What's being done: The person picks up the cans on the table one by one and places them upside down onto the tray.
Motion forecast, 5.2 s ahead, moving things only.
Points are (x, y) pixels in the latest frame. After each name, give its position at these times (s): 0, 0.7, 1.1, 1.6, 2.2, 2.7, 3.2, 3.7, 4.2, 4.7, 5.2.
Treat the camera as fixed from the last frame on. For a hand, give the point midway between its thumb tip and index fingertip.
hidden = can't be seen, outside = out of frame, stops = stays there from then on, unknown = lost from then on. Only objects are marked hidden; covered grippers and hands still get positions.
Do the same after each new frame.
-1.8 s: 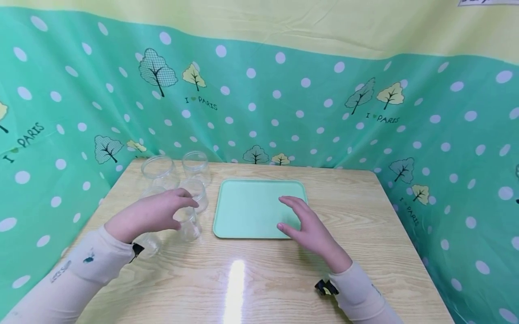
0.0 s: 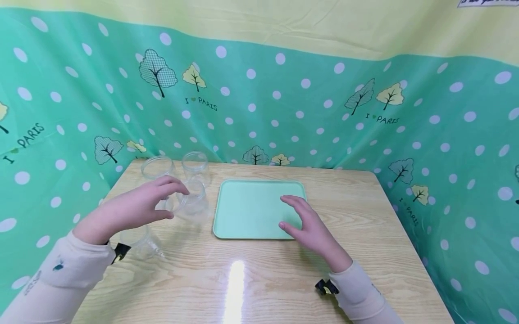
tall clear plastic can: (189, 203) (198, 197) (208, 196) (215, 197) (222, 199) (225, 200) (233, 206) (241, 210) (247, 213) (249, 216) (251, 217)
left hand: (176, 208) (181, 198) (186, 197) (190, 198) (197, 201) (199, 202) (208, 208) (216, 211) (222, 214) (225, 218) (227, 218)

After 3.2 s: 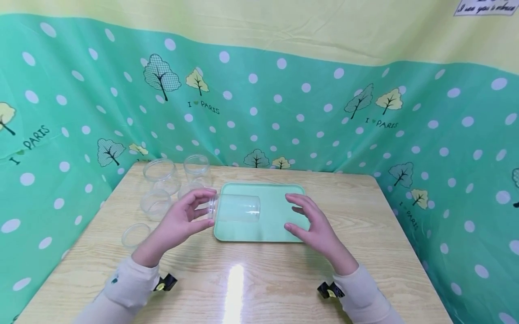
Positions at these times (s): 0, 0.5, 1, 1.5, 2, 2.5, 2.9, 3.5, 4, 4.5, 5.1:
tall clear plastic can: (235, 208) (242, 212) (249, 215) (251, 217) (253, 219) (254, 218) (255, 219) (254, 218) (254, 217) (255, 218) (259, 215)
left hand: (210, 210) (218, 213) (224, 216) (227, 219) (229, 219) (230, 220) (230, 222) (230, 220) stops
right hand: (284, 213) (281, 215) (277, 218) (275, 220) (273, 221) (273, 221) (272, 220) (272, 220) (272, 220) (273, 220) (277, 217)

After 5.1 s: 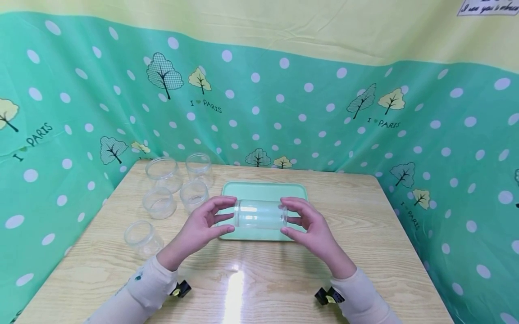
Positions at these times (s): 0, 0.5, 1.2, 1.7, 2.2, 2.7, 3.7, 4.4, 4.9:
tall clear plastic can: (261, 214) (266, 209) (275, 200) (284, 192) (292, 184) (295, 179) (291, 181) (292, 184) (292, 187)
left hand: (230, 216) (231, 219) (238, 230) (240, 232) (241, 234) (241, 236) stops
right hand: (279, 216) (285, 211) (295, 204) (303, 196) (308, 183) (305, 174) (294, 170) (292, 175) (292, 179)

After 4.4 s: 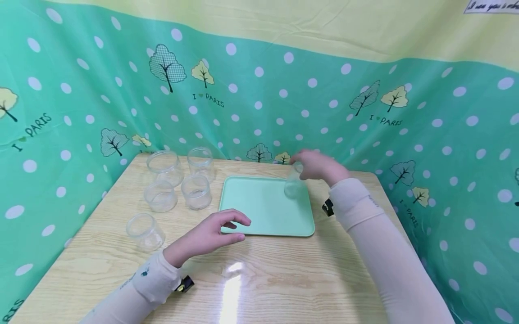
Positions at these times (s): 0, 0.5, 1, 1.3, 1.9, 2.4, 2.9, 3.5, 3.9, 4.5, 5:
left hand: (244, 234) (244, 234) (244, 234) (244, 234) (240, 230) (238, 225) (238, 225) (239, 226) (239, 226) (240, 228) (243, 230)
right hand: (294, 171) (294, 175) (292, 175) (290, 175) (290, 174) (287, 173) (280, 171) (274, 191) (277, 199) (274, 218) (271, 222)

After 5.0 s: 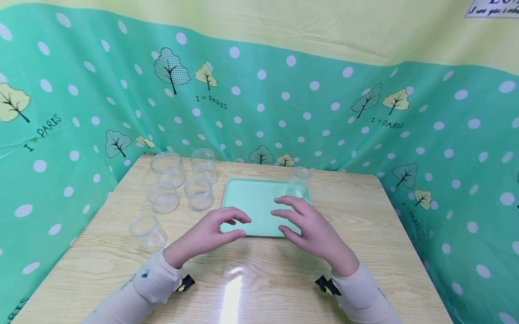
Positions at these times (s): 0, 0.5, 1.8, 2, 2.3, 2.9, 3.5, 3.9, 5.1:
medium clear plastic can: (149, 233) (149, 233) (149, 233) (149, 233) (149, 233) (149, 233) (153, 235) (153, 233) (178, 215)
left hand: (245, 230) (244, 232) (197, 218) (185, 216) (171, 216) (163, 226) (152, 234) (148, 235) (164, 215)
right hand: (273, 223) (276, 220) (279, 220) (280, 219) (280, 219) (281, 220) (281, 221) (281, 221) (288, 216)

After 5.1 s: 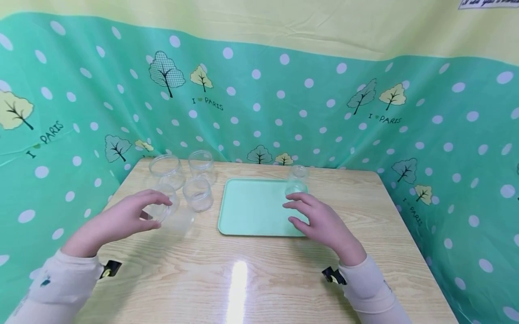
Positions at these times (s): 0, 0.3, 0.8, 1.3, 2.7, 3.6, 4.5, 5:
medium clear plastic can: (173, 216) (187, 206) (199, 198) (212, 197) (236, 200) (245, 206) (256, 216) (256, 215)
left hand: (161, 217) (170, 210) (181, 203) (193, 201) (216, 204) (226, 210) (236, 219) (237, 220)
right hand: (284, 215) (286, 212) (289, 208) (289, 207) (289, 205) (280, 212) (269, 220) (269, 220)

